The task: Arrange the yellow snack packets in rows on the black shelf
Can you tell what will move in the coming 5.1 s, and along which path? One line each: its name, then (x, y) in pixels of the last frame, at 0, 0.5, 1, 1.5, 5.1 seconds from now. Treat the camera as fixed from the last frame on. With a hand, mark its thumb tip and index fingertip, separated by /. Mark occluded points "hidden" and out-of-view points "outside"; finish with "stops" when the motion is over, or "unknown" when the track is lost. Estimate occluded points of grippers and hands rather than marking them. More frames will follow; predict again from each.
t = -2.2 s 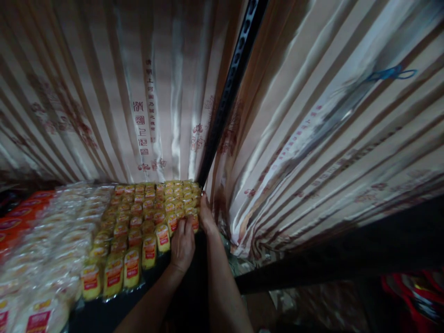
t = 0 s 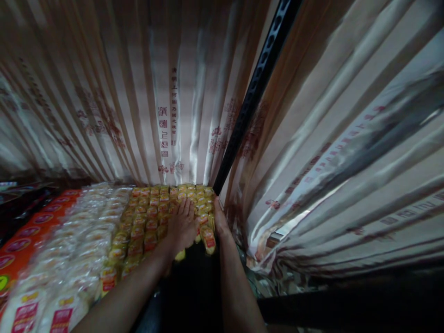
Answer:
left hand: (197, 217)/(194, 204) (182, 201)/(176, 192) (185, 196)/(180, 186) (200, 201)/(194, 189) (215, 212)/(208, 199)

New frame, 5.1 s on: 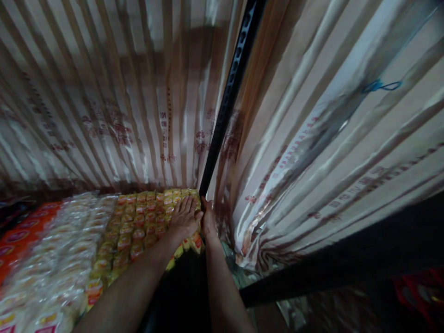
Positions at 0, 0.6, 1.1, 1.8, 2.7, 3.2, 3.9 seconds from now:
left hand: (201, 212)/(195, 201) (191, 247)/(193, 226) outside outside outside/(135, 310) (129, 320)/(138, 294) (132, 305)/(139, 279)

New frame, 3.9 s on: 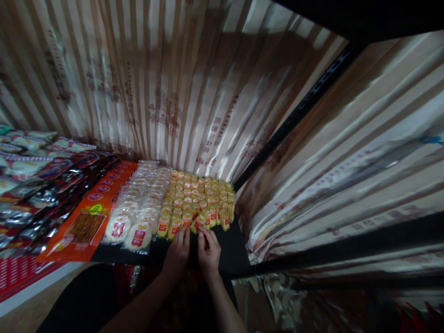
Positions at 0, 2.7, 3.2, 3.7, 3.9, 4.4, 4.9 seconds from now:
right hand: (203, 233)/(197, 226) (192, 185)/(189, 186) (190, 183)/(187, 185) (203, 188)/(200, 187) (204, 191)/(199, 191) (206, 215)/(209, 211) (203, 216)/(198, 210)

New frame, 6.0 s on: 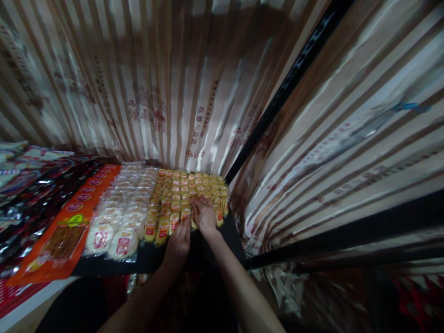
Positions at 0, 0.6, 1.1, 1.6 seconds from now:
right hand: (195, 204)/(189, 201) (193, 199)/(189, 196) (190, 196)/(186, 197) (188, 195)/(187, 193)

